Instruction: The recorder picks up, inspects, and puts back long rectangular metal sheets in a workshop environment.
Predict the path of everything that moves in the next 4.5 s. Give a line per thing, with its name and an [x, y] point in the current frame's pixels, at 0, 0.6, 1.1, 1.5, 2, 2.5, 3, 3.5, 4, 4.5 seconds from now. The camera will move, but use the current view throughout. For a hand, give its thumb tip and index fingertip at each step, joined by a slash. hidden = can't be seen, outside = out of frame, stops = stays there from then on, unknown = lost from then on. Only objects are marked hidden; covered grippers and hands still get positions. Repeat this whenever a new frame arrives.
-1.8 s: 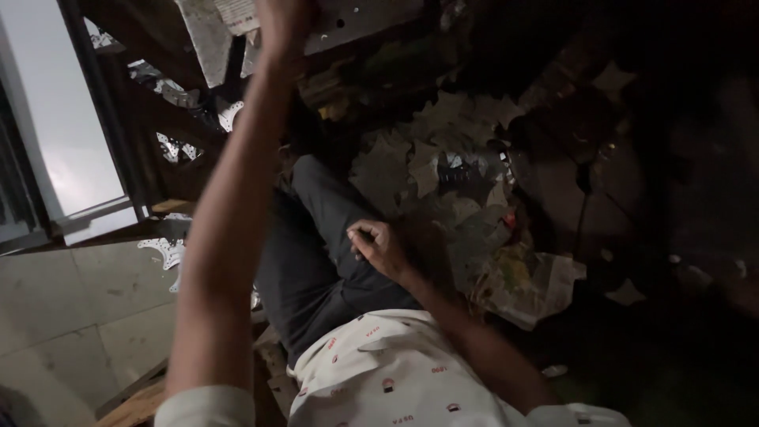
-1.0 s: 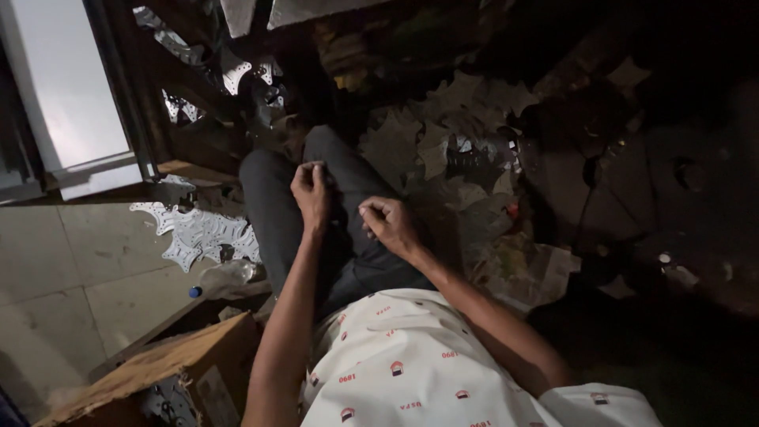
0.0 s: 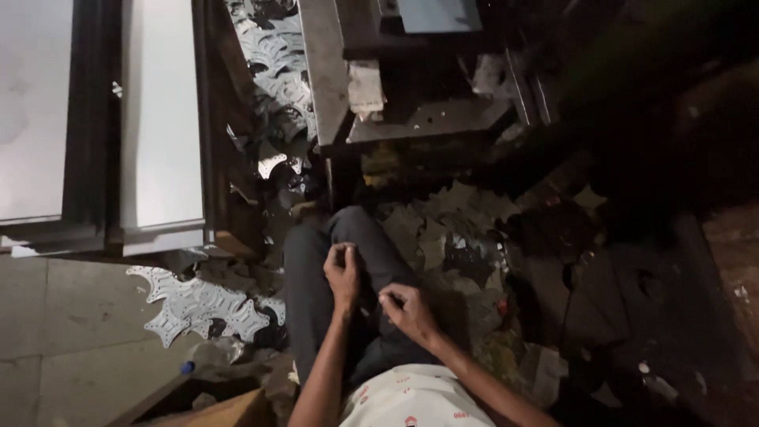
long rectangular metal sheet: [161, 95] [161, 95] [161, 95] [161, 95] [161, 95] [161, 95] [161, 95] [161, 95] [152, 185] [161, 152]
left hand: [348, 246]/[352, 246] [350, 253]/[349, 251] [348, 254]/[347, 252] [350, 252]/[349, 249] [349, 252]/[347, 250] [350, 253]/[349, 252] [348, 254]/[345, 252] [253, 205]/[242, 201] [182, 221]/[112, 210] [201, 213]/[133, 203]
right hand: [381, 296]/[379, 301] [379, 294]/[379, 297] [379, 293]/[377, 295] [382, 290]/[379, 294] [380, 291]/[378, 293] [383, 296]/[381, 298] [381, 287]/[377, 286] stops

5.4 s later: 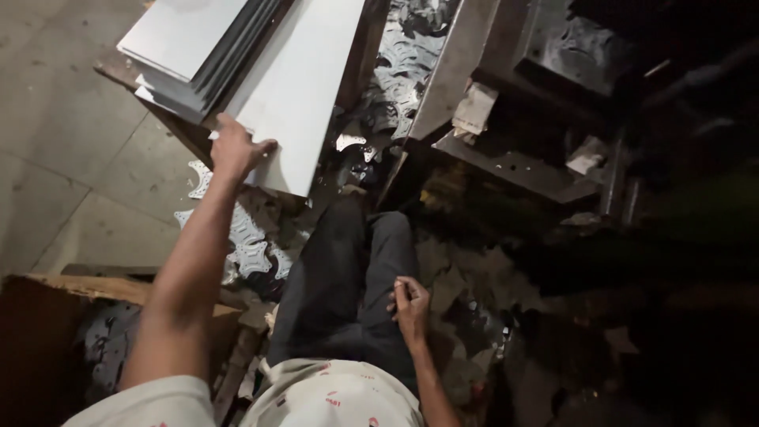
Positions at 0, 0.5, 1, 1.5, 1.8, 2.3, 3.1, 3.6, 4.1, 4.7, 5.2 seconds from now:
long rectangular metal sheet: [296, 77] [358, 151] [410, 214] [547, 267] [563, 271] [543, 273] [545, 282] [555, 278] [587, 279] [593, 278] [611, 262]
left hand: [278, 146]/[234, 126] [371, 240]/[377, 254] [384, 183]/[391, 183] [539, 213]/[531, 217] [546, 193]/[537, 194] [545, 200]/[541, 205] [544, 196]/[536, 200] [541, 238]/[531, 237] [522, 186]/[507, 201] [533, 215]/[524, 223] [546, 204]/[534, 198]
right hand: [397, 283]/[393, 280] [423, 268]/[409, 256] [492, 395]/[484, 378] outside outside outside outside outside [566, 342]/[526, 337] [553, 335]/[520, 319] [587, 267]/[546, 258]

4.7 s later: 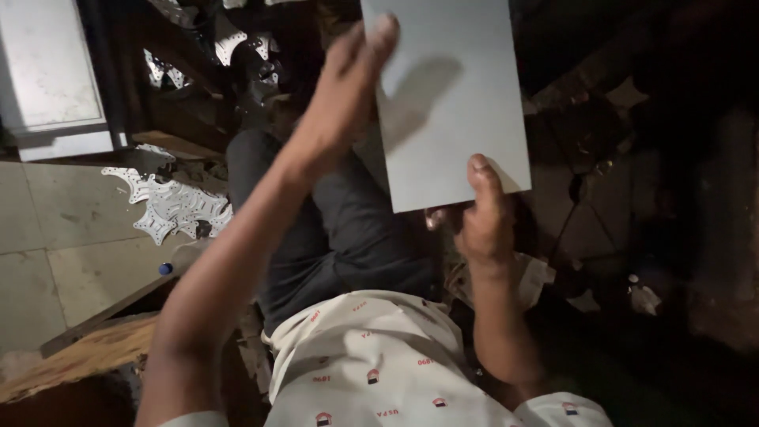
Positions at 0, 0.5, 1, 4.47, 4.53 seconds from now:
long rectangular metal sheet: [448, 83] [443, 45] [441, 41] hidden hidden
left hand: [383, 34]/[394, 50] [389, 7]/[383, 7] unknown
right hand: [485, 164]/[450, 166] [472, 62]/[430, 80] [468, 58]/[422, 85] [356, 228]/[352, 232] [359, 227]/[356, 232]

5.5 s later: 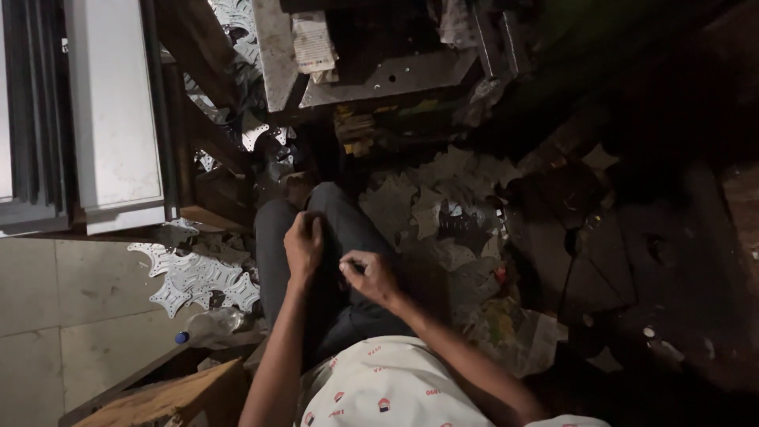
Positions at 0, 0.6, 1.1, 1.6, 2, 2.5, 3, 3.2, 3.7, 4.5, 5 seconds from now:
long rectangular metal sheet: [116, 89] [116, 89] [116, 89] [116, 89] [115, 115] [118, 117] [146, 75] [155, 87] [193, 156] [450, 208] [471, 199]
left hand: [316, 216]/[314, 212] [316, 217]/[315, 212] [318, 218]/[316, 214] [252, 181]/[237, 173] [164, 197]/[83, 187] [176, 202]/[106, 193] [194, 210]/[108, 203] [191, 191]/[172, 199] [290, 243]/[305, 251] [382, 157]/[389, 165] [401, 98]/[395, 109]
right hand: [342, 264]/[341, 264] [345, 263]/[342, 264] [345, 263]/[344, 263] [353, 265]/[350, 266] [357, 263]/[355, 264] [357, 262]/[354, 265] [366, 246]/[362, 247] [363, 240]/[360, 240] [342, 215]/[338, 208] [584, 350]/[566, 340] [533, 348]/[536, 335]

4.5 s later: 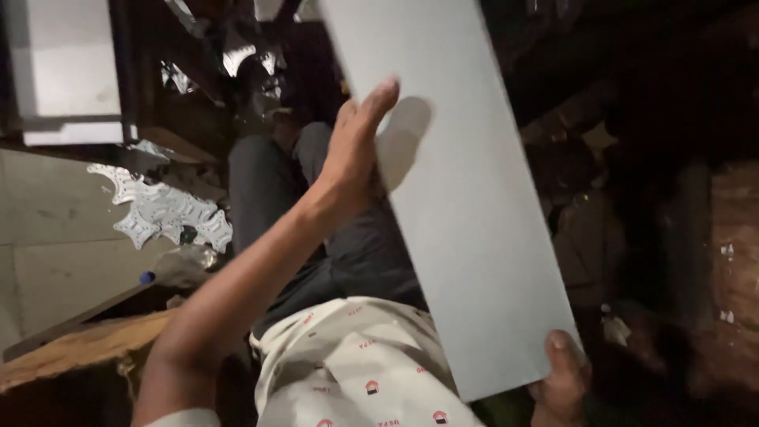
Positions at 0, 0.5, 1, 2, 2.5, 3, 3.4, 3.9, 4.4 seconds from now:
long rectangular metal sheet: [457, 166] [482, 158] [468, 156] [477, 167] [470, 135] [469, 121] [455, 115] [457, 63] [460, 52]
left hand: [392, 91]/[397, 105] [424, 22]/[414, 38] [427, 44]/[429, 55] [438, 48]/[433, 71] [423, 34]/[414, 40] unknown
right hand: [559, 331]/[542, 320] [513, 325]/[519, 312] [508, 332]/[483, 330] [496, 338]/[498, 327] [505, 224]/[479, 218] [505, 180]/[468, 189] [491, 174]/[458, 171] [498, 70]/[448, 84] [484, 75]/[445, 90]

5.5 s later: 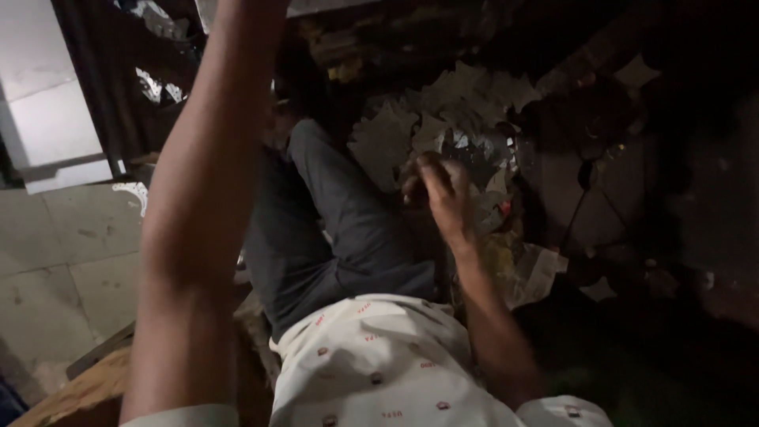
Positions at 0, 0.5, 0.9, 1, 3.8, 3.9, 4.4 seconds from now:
right hand: [424, 163]/[410, 179] [404, 169]/[393, 175] [399, 177]/[388, 178] [397, 179]/[386, 181] [373, 209]/[370, 216] [373, 213]/[371, 221] [357, 213]/[355, 218]

